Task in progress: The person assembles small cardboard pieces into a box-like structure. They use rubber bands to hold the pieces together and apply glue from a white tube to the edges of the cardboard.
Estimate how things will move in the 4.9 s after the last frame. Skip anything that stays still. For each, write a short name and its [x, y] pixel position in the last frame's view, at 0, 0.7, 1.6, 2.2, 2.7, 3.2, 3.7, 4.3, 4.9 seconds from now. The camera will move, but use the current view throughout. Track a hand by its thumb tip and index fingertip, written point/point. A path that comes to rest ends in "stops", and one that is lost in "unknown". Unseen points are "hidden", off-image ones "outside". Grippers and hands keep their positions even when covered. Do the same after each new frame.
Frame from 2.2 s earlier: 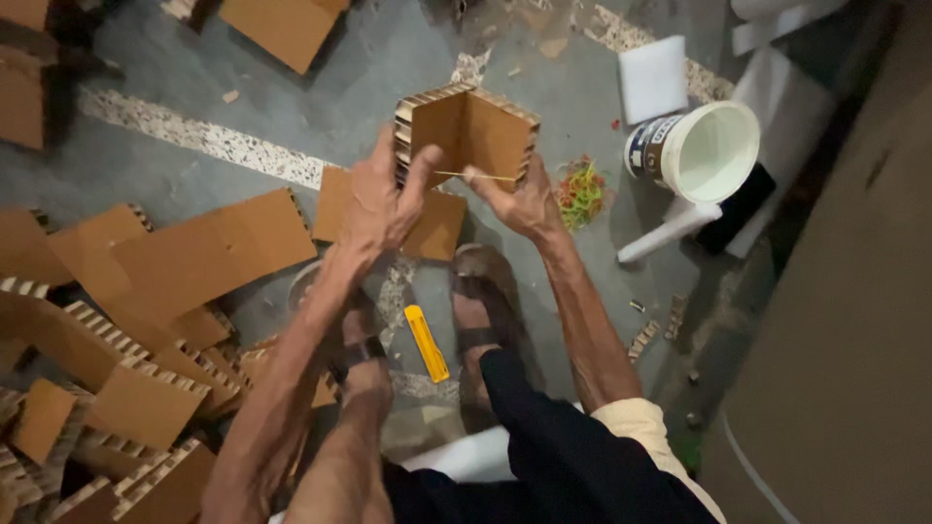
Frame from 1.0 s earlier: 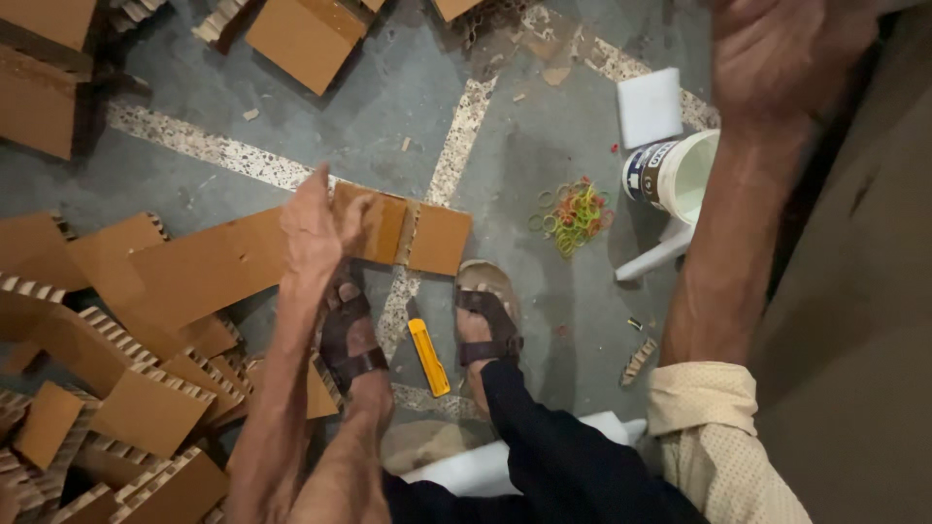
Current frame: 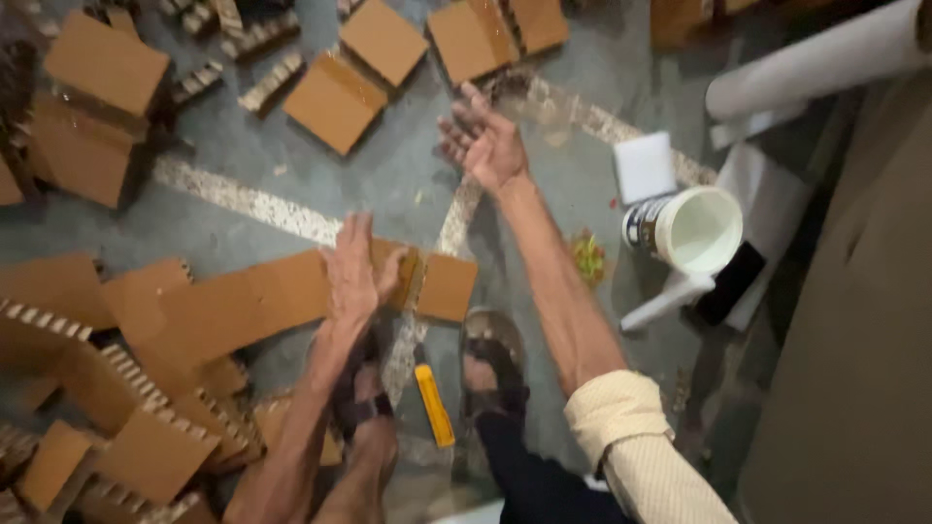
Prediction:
folded honeycomb cardboard piece: [497, 32] [497, 32] [503, 32] [496, 51] [456, 225] [506, 213] stops
left hand: [403, 246]/[363, 207] [402, 261]/[372, 220] [405, 290]/[378, 249] [402, 272]/[376, 239] [417, 273]/[434, 228] [483, 222]/[496, 191] [508, 228]/[483, 194] [507, 231]/[481, 203] [509, 231]/[478, 187]
right hand: [480, 105]/[468, 89] [478, 131]/[469, 74] [462, 79]/[462, 96] [480, 113]/[476, 121] [523, 243]/[539, 216] [513, 257]/[527, 235] [506, 241]/[504, 215] [554, 242]/[528, 213] [552, 249]/[555, 250]

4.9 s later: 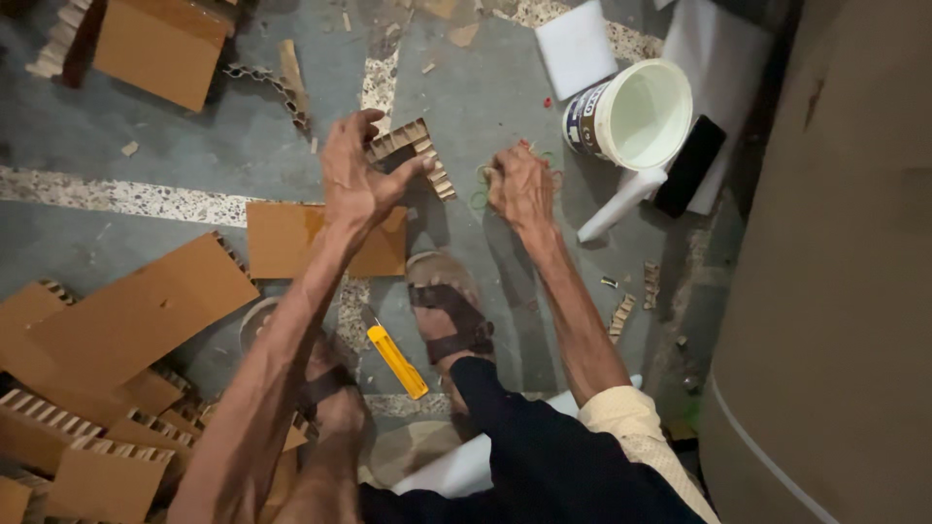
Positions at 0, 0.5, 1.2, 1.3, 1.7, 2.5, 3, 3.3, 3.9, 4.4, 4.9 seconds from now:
folded honeycomb cardboard piece: [418, 147] [417, 149] [405, 152] [405, 152] [405, 152] [410, 165] [417, 180] [413, 190] [379, 223] [381, 263] hidden
folded honeycomb cardboard piece: [167, 39] [167, 39] [167, 39] [167, 39] [167, 39] [167, 39] [167, 39] [167, 39] outside outside [259, 128]
thin yellow rubber band: hidden hidden [440, 234] [446, 222] [413, 174] [421, 193] [415, 199] [410, 204] [384, 224] [384, 253] hidden
left hand: [429, 166]/[378, 118] [430, 162]/[375, 106] [412, 248]/[427, 239] [377, 227]/[407, 212] [306, 185]/[358, 116] [406, 202]/[345, 140] [388, 208]/[361, 188] [386, 208]/[337, 165] [215, 69]/[115, 11] [206, 73]/[170, 29] [257, 194]/[254, 140]
right hand: [490, 169]/[494, 169] [494, 168]/[502, 164] [506, 230]/[506, 235] [528, 228]/[530, 243] [463, 229]/[467, 131] [443, 191]/[444, 190] [435, 196]/[434, 195] [425, 203]/[425, 203] [429, 217]/[434, 211] [425, 237]/[444, 235] [411, 118]/outside

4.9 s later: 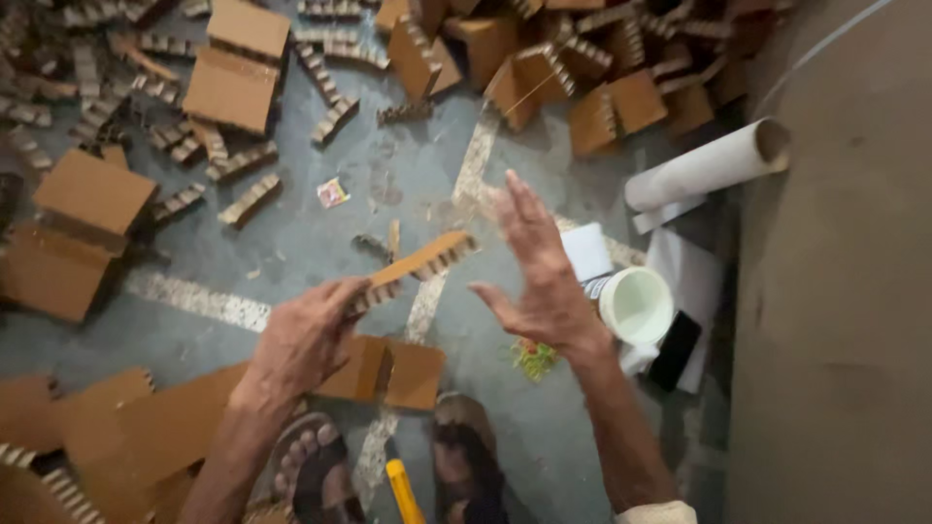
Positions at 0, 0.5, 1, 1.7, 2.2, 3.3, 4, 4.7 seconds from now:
folded honeycomb cardboard piece: [408, 271] [418, 297] [423, 301] [419, 296] [420, 299] [419, 305] [416, 299] [422, 306]
thin yellow rubber band: hidden hidden hidden hidden hidden [480, 351] [414, 348] [423, 335]
left hand: [351, 318]/[364, 282] [385, 305]/[395, 276] [430, 311]/[396, 281] [425, 308]/[388, 285] [429, 309]/[394, 282] [435, 309]/[385, 262] [365, 325]/[388, 307] [387, 324]/[383, 317]
right hand: [478, 281]/[504, 207] [426, 341]/[431, 322] [451, 299]/[416, 311] [472, 308]/[445, 295] [491, 349]/[497, 345] [486, 344]/[488, 347] [467, 379]/[464, 362] [433, 351]/[445, 319]

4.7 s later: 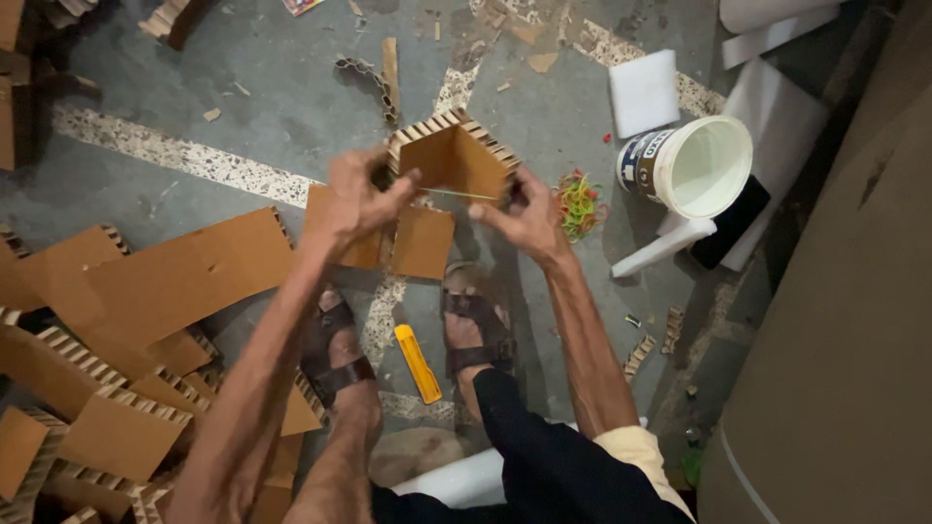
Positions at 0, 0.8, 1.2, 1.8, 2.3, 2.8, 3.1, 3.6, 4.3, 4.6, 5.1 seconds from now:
folded honeycomb cardboard piece: [454, 157] [451, 197] [517, 207] hidden hidden hidden hidden hidden hidden hidden hidden
folded honeycomb cardboard piece: [380, 234] [380, 234] [393, 236] [398, 236] [406, 209] [409, 208] [411, 209] [407, 211] [408, 205] [406, 203] [398, 215]
thin yellow rubber band: [456, 194] [450, 209] [511, 197] hidden hidden hidden hidden hidden hidden hidden hidden
thin yellow rubber band: hidden hidden hidden hidden hidden hidden hidden hidden hidden [547, 216] [483, 271]
left hand: [412, 178]/[407, 168] [448, 231]/[404, 167] [316, 238]/[335, 169] [354, 239]/[347, 204] [370, 211]/[375, 190] [420, 228]/[384, 188] [422, 228]/[386, 190] [419, 229]/[383, 191] [423, 227]/[382, 182] [425, 232]/[373, 167] [465, 294]/[427, 213]
right hand: [467, 214]/[483, 172] [473, 207]/[480, 197] [555, 185]/[562, 186] [438, 247]/[438, 207] [422, 245]/[431, 220] [446, 204]/[422, 191] [451, 206]/[426, 191] [448, 209]/[425, 197] [562, 221]/[565, 210] [549, 216]/[551, 207] [502, 267]/[499, 260]

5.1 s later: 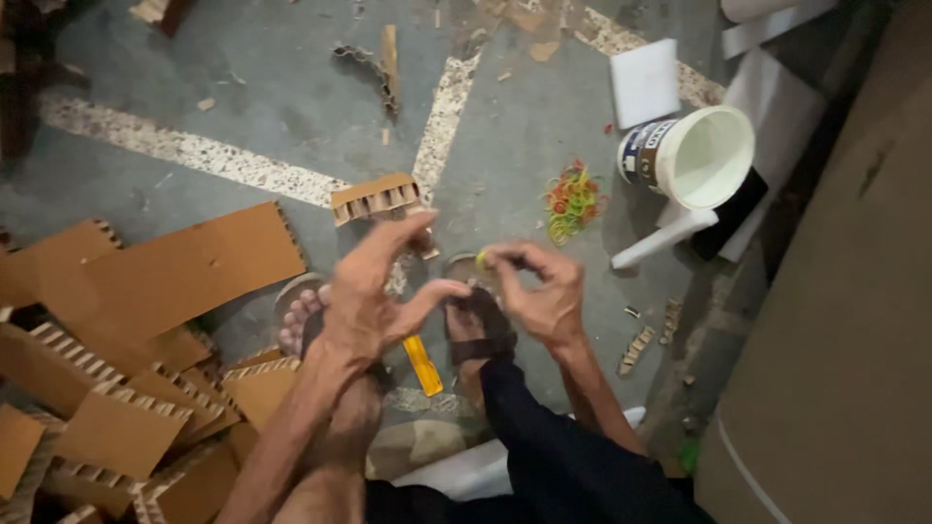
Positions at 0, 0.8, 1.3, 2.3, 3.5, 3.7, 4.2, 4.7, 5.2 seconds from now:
folded honeycomb cardboard piece: [389, 202] [389, 202] [430, 205] [421, 208] [424, 260] hidden hidden hidden hidden
folded honeycomb cardboard piece: outside outside outside outside outside [33, 119] [366, 210] [390, 191] [405, 195]
thin yellow rubber band: [481, 261] [388, 216] [444, 224] [442, 202] [438, 234] hidden hidden hidden hidden
left hand: [462, 286]/[423, 202] [324, 242]/[352, 169] [402, 210]/[386, 186] [356, 230]/[350, 207] outside [27, 232]/[5, 192] [323, 219]/[330, 196] [345, 218]/[352, 173] [411, 219]/[346, 152]
right hand: [500, 257]/[498, 249] [446, 262]/[449, 165] [439, 242]/[448, 220] [443, 214]/[457, 210] [486, 213]/[487, 210] outside [433, 235]/[404, 197] [418, 226]/[422, 186] [431, 198]/[415, 171]

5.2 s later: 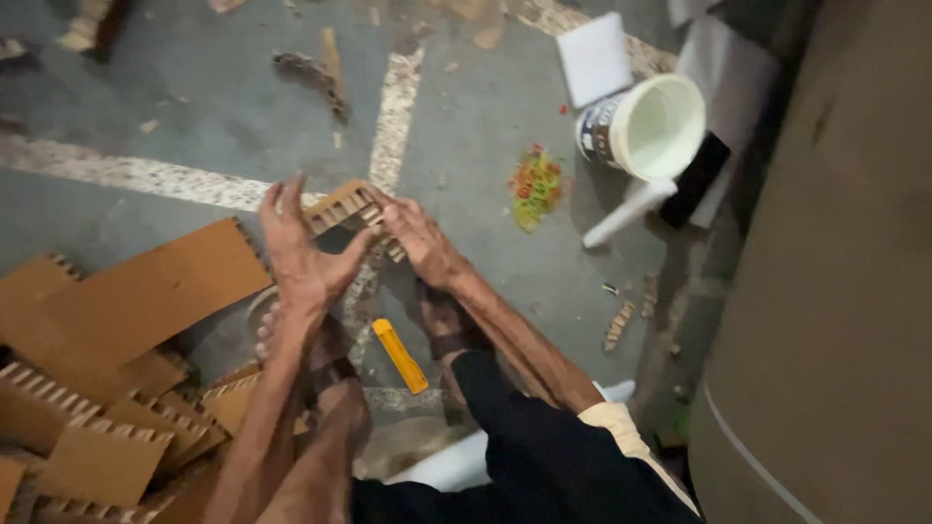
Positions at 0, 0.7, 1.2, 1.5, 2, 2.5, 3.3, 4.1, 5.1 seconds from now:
folded honeycomb cardboard piece: [355, 208] [350, 200] [334, 215] [334, 215] [334, 215] [334, 215] [331, 219] [332, 202] [355, 202]
thin yellow rubber band: hidden hidden [494, 186] [414, 252] [386, 278] [350, 268] hidden [360, 211] [376, 194]
left hand: [372, 230]/[295, 171] [366, 228]/[287, 169] [366, 235]/[278, 176] [362, 236]/[267, 184] [336, 260]/[349, 245] [298, 263]/[313, 197] [278, 244]/[301, 202] [328, 217]/[313, 194] [330, 221]/[276, 163]
right hand: [388, 207]/[370, 182] [510, 186]/[509, 175] [501, 181]/[504, 179] [431, 245]/[429, 240] [428, 261]/[410, 257] [391, 276]/[368, 181] [388, 256]/[375, 198] [379, 217]/[385, 225] [402, 209]/[410, 207]

